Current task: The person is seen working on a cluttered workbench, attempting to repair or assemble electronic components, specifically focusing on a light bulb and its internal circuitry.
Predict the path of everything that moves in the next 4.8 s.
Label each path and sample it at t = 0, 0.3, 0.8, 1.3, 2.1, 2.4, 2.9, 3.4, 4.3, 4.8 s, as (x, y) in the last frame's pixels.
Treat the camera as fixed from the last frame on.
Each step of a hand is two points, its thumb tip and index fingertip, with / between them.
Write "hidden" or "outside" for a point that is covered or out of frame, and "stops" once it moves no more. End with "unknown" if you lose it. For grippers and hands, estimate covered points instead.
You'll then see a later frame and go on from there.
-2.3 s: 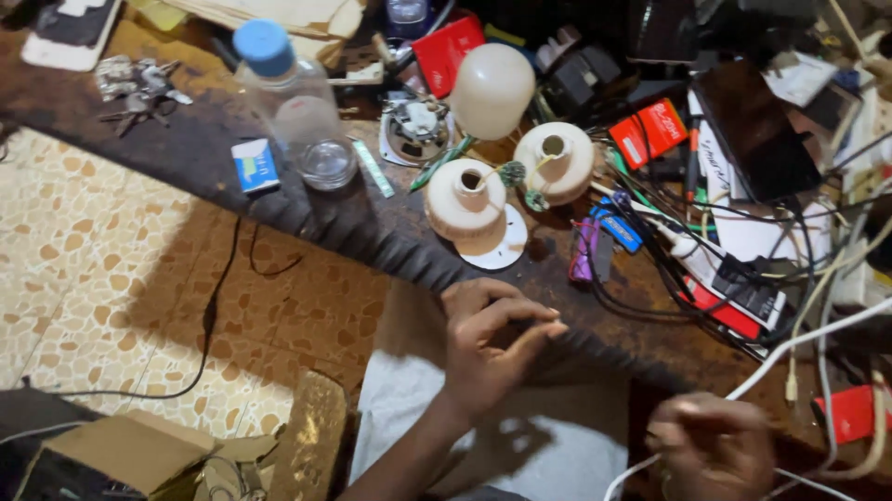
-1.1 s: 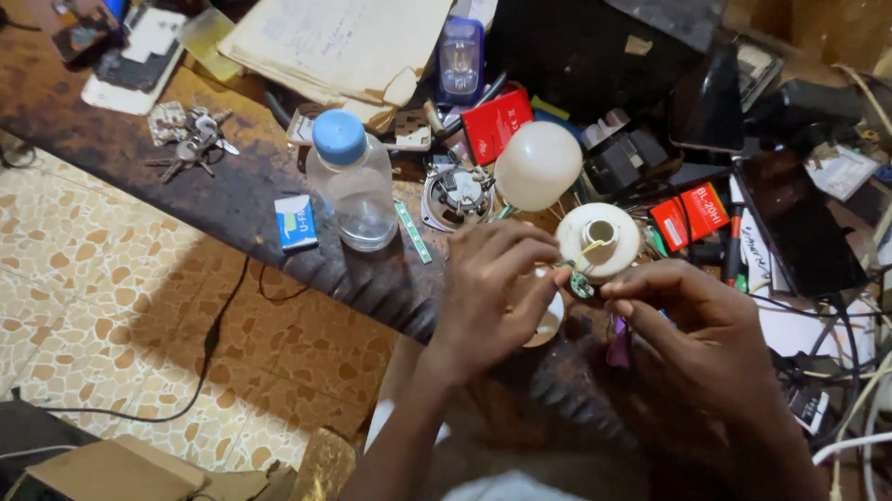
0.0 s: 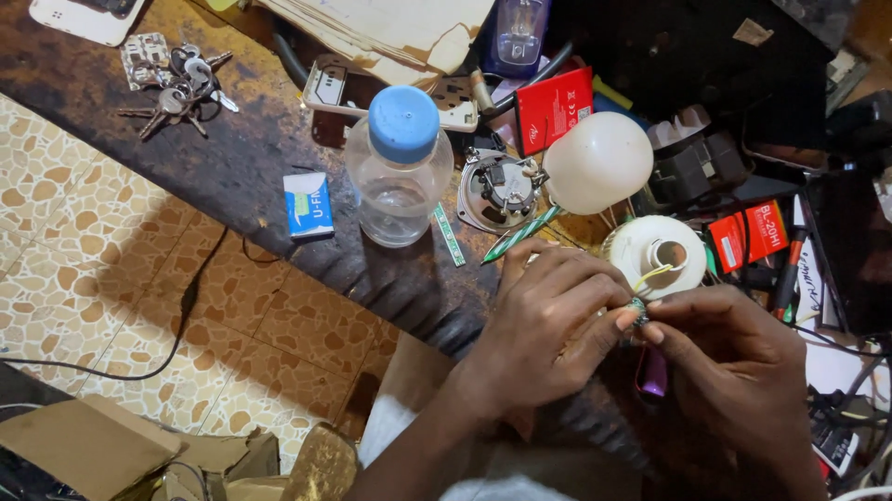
small green circuit board: (636, 313) (634, 317) (636, 314) (640, 319) (670, 330) (685, 337) hidden hidden hidden (688, 330)
left hand: (633, 313)/(624, 306) (628, 311)/(620, 309) (627, 308)/(617, 308) (630, 311)/(622, 309) (664, 312)/(656, 312) (681, 322)/(664, 318) (678, 322)/(657, 323) (677, 333)/(659, 329) (673, 294)/(658, 304) (680, 323)/(658, 328)
right hand: (647, 334)/(657, 312) (644, 327)/(659, 316) (652, 321)/(667, 313) (654, 325)/(666, 316) (680, 332)/(687, 317) (695, 350)/(705, 334) (696, 348)/(699, 338) (683, 366)/(696, 357) (723, 302)/(738, 291) (787, 294)/(806, 287)

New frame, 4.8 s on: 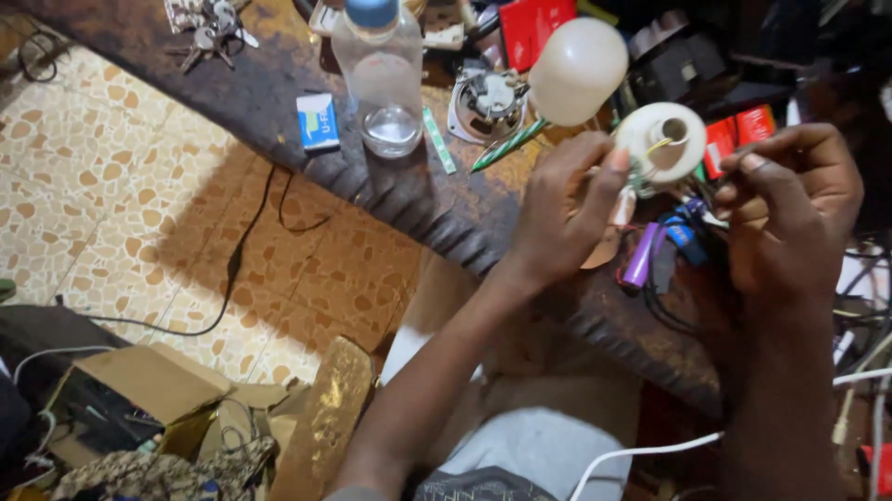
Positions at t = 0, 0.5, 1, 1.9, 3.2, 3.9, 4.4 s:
small green circuit board: (634, 170) (623, 152) (614, 136) (609, 137) outside outside outside
left hand: (621, 155)/(614, 180) (616, 117)/(593, 149) (619, 126)/(596, 157) (617, 127)/(594, 156) outside outside outside
right hand: (752, 160)/(771, 152) (855, 158)/(864, 149) (770, 255)/(750, 249) (784, 193)/(773, 188) outside outside outside

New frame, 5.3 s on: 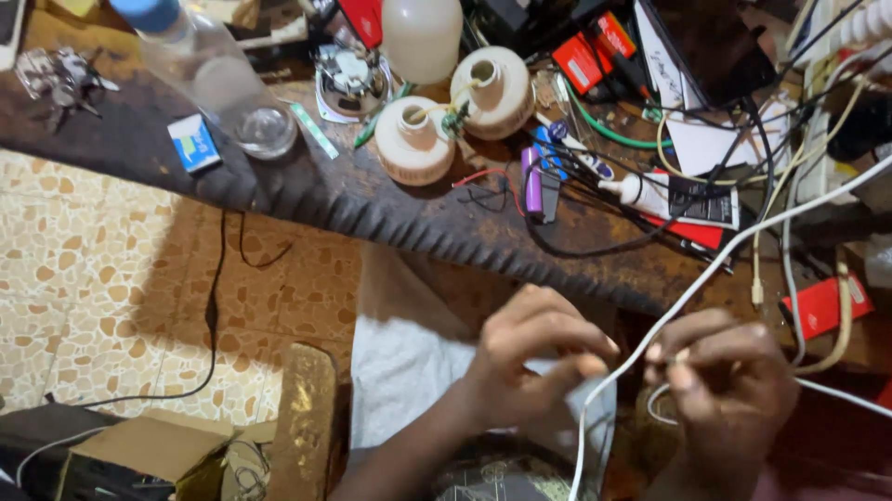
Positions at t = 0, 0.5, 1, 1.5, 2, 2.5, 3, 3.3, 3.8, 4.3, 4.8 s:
white bulb base with wires: (414, 141) (414, 141) (414, 141) (414, 141) (414, 141) (414, 141) (414, 141) (414, 141) (414, 141) (414, 141) (455, 142)
white bulb base with wires: (491, 92) (491, 92) (491, 92) (491, 92) (491, 92) (491, 92) (491, 92) (491, 92) (491, 92) (491, 92) (515, 90)
small green circuit board: (675, 359) (669, 250) (666, 169) (663, 106) hidden hidden hidden (658, 121) stops
left hand: (600, 367)/(605, 347) (533, 220)/(533, 222) (541, 213)/(539, 222) (542, 222)/(540, 227) (542, 223)/(540, 226) (538, 219)/(540, 224) (536, 220)/(536, 224) (536, 220)/(536, 226) (537, 218)/(537, 224) (537, 221)/(534, 224) (453, 169)/(421, 122)
right hand: (676, 365)/(691, 365) (685, 135)/(683, 128) (681, 131)/(671, 118) (663, 118)/(655, 97) (660, 127)/(657, 113) (644, 132)/(647, 122) (680, 121)/(665, 106) (687, 120)/(679, 114) (664, 125)/(663, 112) (657, 118)/(657, 104) (533, 139)/(525, 43)

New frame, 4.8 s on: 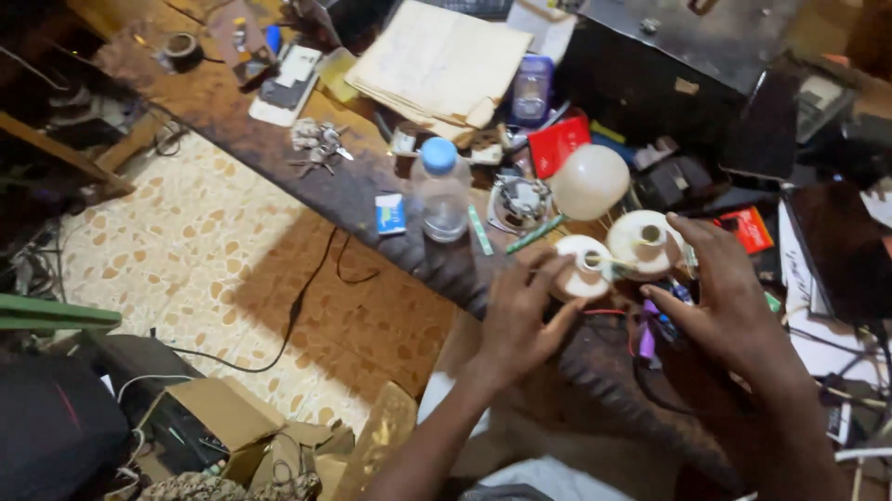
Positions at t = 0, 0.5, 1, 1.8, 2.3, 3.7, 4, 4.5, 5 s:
white bulb base with wires: (581, 269) (586, 288) stops
white bulb base with wires: (644, 244) (649, 258) (654, 264) (656, 266) (659, 262) (656, 257) (648, 259) (640, 260) (650, 261)
small round metal speaker: (520, 202) (520, 202) (538, 224) (545, 230) (542, 223) (533, 216) stops
left hand: (581, 300)/(568, 258) (536, 258)/(535, 231) (545, 248)/(552, 223) (556, 249)/(537, 204) (543, 249)/(539, 216) (548, 244)/(541, 199) (532, 241)/(518, 207) (541, 246)/(538, 201) (539, 242)/(546, 202)
right hand: (653, 294)/(669, 223) (643, 291)/(662, 222) (647, 292)/(667, 226) (655, 298)/(669, 228) (649, 294)/(671, 226) (640, 296)/(665, 228) (638, 298)/(663, 231) (635, 302)/(653, 224) (553, 395)/(535, 353)

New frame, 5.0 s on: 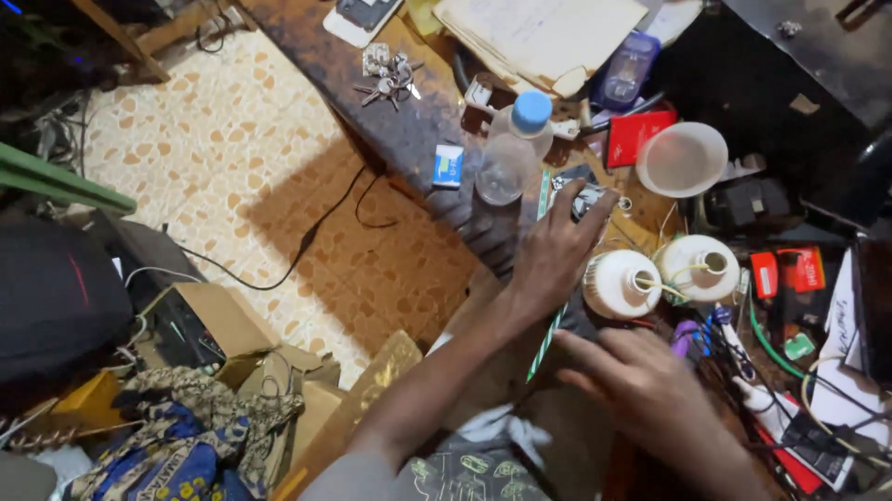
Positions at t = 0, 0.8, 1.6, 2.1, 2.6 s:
white translucent bulb dome: (682, 160) (682, 160) (682, 186) (792, 174) (674, 212)
green and white striped pen: (546, 342) (673, 205) (660, 178) stops
left hand: (591, 230)/(614, 190) (604, 229)/(610, 199) (612, 234)/(616, 217) (612, 238)/(603, 226) (585, 225)/(595, 212)
right hand: (570, 381)/(565, 337) (655, 231)/(644, 199) (667, 224)/(687, 137) (757, 228)/(830, 115) (694, 246)/(698, 173)

